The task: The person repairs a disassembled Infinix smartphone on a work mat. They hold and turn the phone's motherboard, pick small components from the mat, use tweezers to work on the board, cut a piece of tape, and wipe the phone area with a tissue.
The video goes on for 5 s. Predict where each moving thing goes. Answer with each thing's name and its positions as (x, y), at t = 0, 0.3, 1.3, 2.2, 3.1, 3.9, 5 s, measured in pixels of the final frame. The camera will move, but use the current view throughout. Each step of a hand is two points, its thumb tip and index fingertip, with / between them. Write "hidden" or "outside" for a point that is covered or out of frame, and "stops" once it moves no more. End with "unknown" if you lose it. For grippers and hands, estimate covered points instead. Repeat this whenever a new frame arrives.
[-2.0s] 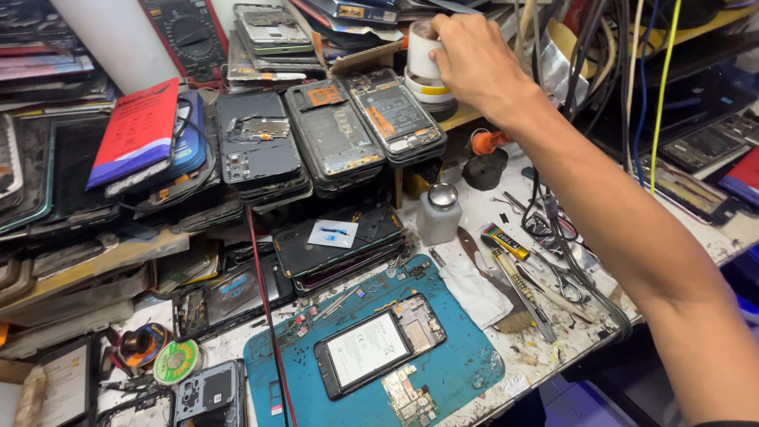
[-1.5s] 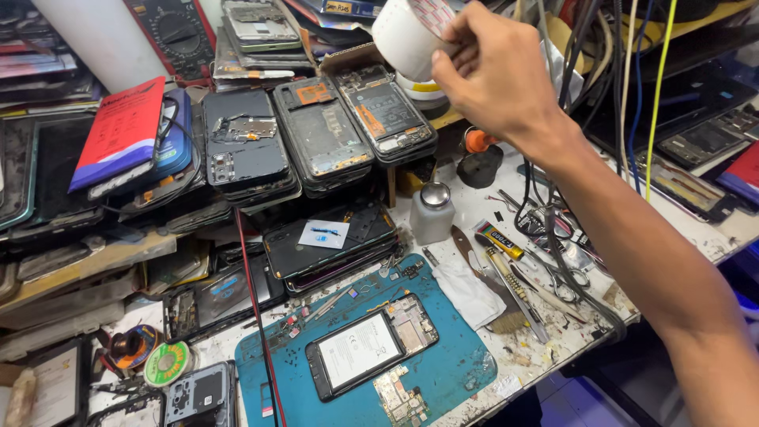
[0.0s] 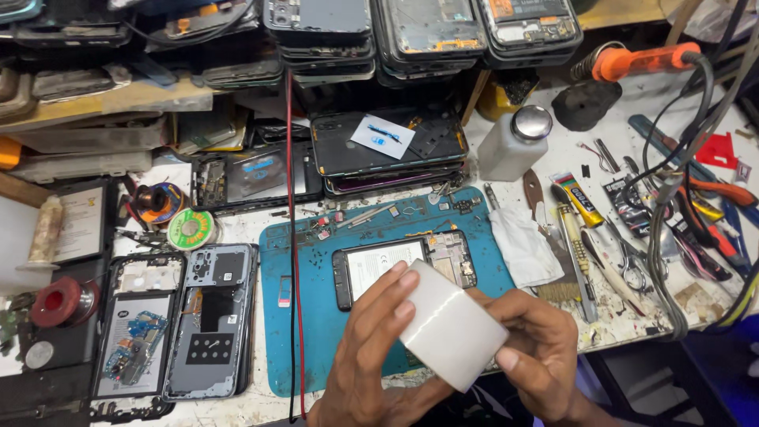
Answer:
roll of clear tape: (451, 325) (428, 333) (404, 360) (387, 378) (373, 351) (379, 348) (379, 354)
left hand: (465, 369)/(405, 307) (457, 362)/(407, 331) (322, 281)/(378, 314) (293, 316)/(387, 334) (282, 292)/(358, 315) (298, 293)/(368, 311) (294, 292)/(369, 312)
right hand: (507, 356)/(485, 329) (496, 349)/(475, 340) (471, 374)/(454, 352) (462, 365)/(443, 372) (430, 374)/(418, 349) (437, 380)/(423, 344) (424, 382)/(424, 349)

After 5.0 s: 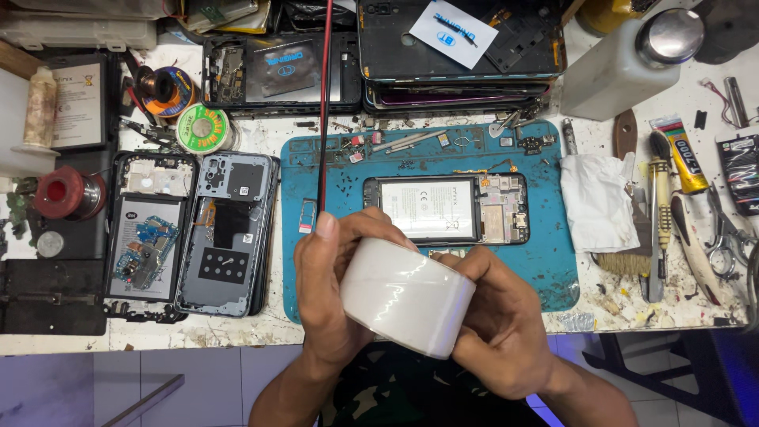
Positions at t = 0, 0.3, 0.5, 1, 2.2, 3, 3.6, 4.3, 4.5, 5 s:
roll of clear tape: (407, 298) (409, 309) (409, 309) (409, 310) (406, 316) (393, 297) (419, 294) (422, 287) (429, 292) (444, 303)
left hand: (320, 218)/(402, 252) (325, 234)/(403, 260) (331, 238)/(404, 261) (331, 241)/(401, 263) (340, 253)/(399, 269) (318, 220)/(380, 246) (355, 207)/(410, 240) (360, 204)/(412, 228) (373, 206)/(422, 239) (381, 210)/(431, 240)
right hand: (450, 332)/(455, 297) (467, 343)/(460, 308) (464, 327)/(463, 312) (471, 325)/(462, 308) (460, 306)/(453, 310) (481, 295)/(479, 257) (492, 302)/(499, 279) (500, 299)/(496, 269) (531, 312)/(508, 272) (519, 319)/(517, 308)

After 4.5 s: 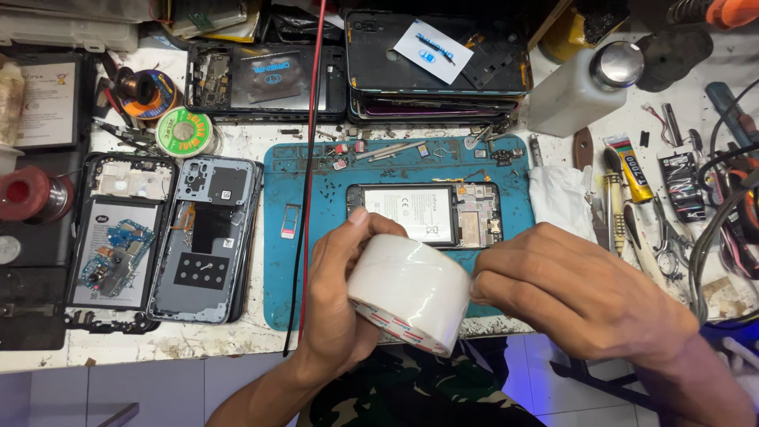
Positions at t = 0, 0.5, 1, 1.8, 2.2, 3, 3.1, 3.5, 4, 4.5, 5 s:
roll of clear tape: (409, 294) (423, 305) (422, 303) (418, 277) (441, 292) (418, 289) (423, 289) (450, 294) (447, 296) (474, 338) (469, 360)
left hand: (355, 212)/(402, 244) (363, 216)/(411, 245) (369, 213)/(418, 245) (355, 199)/(401, 224) (372, 194)/(444, 223) (345, 201)/(419, 219) (348, 197)/(429, 218) (477, 402)/(461, 288) (475, 355)/(478, 290) (468, 406)/(462, 286) (462, 391)/(460, 291)
right hand: (505, 310)/(483, 273) (493, 320)/(492, 307) (517, 325)/(521, 309) (486, 277)/(485, 280) (501, 291)/(510, 299) (469, 295)/(483, 266) (473, 287)/(486, 260) (485, 280)/(498, 259) (488, 246)/(506, 231) (493, 264)/(526, 225) (483, 298)/(506, 271)

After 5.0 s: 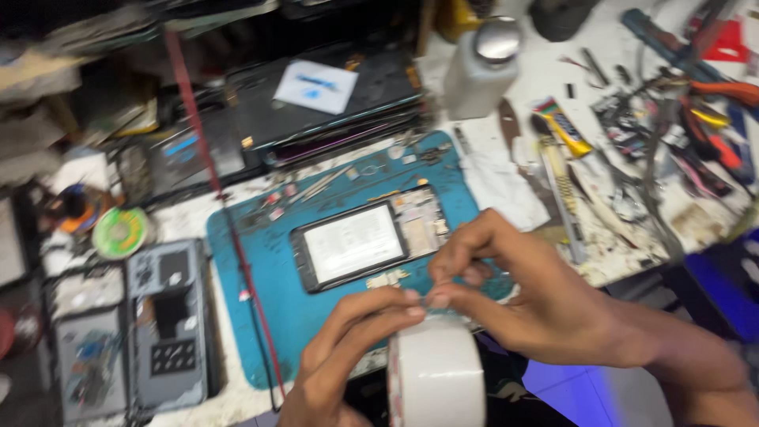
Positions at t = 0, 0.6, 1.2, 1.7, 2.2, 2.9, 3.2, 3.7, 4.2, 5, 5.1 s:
roll of clear tape: (435, 374) (368, 362) (414, 392) (391, 407) (393, 426) (391, 426) outside outside outside outside (379, 424)
small metal scissors: (619, 197) (619, 197) (645, 191) (621, 357) (498, 421) (490, 425) (483, 416) (496, 426) (489, 425) (470, 423) (470, 411)
left hand: (422, 415)/(416, 303) (349, 339)/(353, 327) (406, 420)/(417, 329) outside/(410, 346) outside/(429, 370) unknown
right hand: (442, 303)/(455, 270) (609, 215)/(610, 194) (655, 214)/(667, 186) (644, 398)/(585, 369) outside/(504, 400) outside (488, 423)/(497, 392) outside/(523, 420) outside/(486, 412) outside/(483, 419) outside/(460, 405)

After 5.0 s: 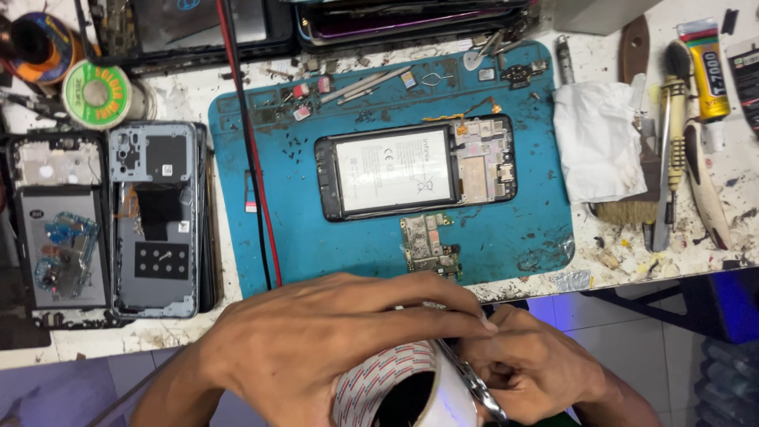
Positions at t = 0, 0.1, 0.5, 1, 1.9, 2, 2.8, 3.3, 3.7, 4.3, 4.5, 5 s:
roll of clear tape: (406, 390) (393, 382) (303, 319) (370, 318) (724, 145) (756, 119) (385, 152) (145, 174) (118, 185) (152, 216) stops
small metal scissors: (472, 380) (473, 368) (718, 190) (725, 170) hidden hidden hidden hidden hidden hidden hidden hidden
cut strip of clear tape: hidden (476, 327) (260, 262) (326, 247) (331, 237) (348, 248) (437, 246) (416, 246) (401, 246) (380, 246) (386, 234) (440, 281)
metal tweezers: (664, 178) (664, 178) (664, 178) (664, 178) (664, 178) (664, 178) (664, 178) (664, 178) (664, 178) (664, 178) (673, 198) hidden
left hand: outside/(492, 326) outside/(467, 304) (228, 249)/(275, 265) (259, 282)/(301, 246) (329, 322)/(293, 237) (379, 340)/(308, 248) (458, 320)/(433, 236) (460, 325)/(444, 264) (453, 324)/(437, 266) (419, 333)/(368, 266) (426, 328)/(364, 260) (459, 355)/(425, 275)
right hand: (467, 388)/(481, 374) (480, 385)/(460, 356) (714, 219)/(744, 176) (732, 188)/(750, 167) (704, 223)/(708, 201) (736, 200)/(737, 167) unknown

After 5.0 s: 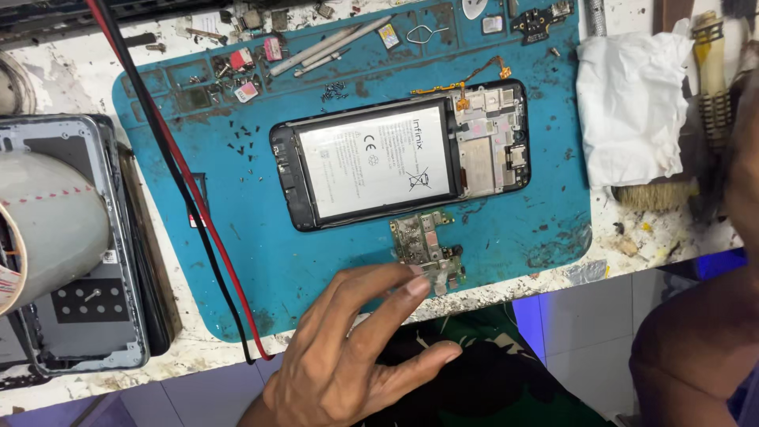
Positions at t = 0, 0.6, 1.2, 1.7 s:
cut strip of clear tape: (434, 278) (446, 268) (436, 271) (435, 273)
metal tweezers: hidden hidden (607, 320) (589, 333)
left hand: (458, 353)/(418, 277) (466, 333)/(438, 258) (453, 321)/(448, 273) (451, 339)/(447, 281)
right hand: (724, 122)/(725, 102) (688, 279)/(687, 259) (512, 284)/(532, 269) (498, 301)/(515, 281)

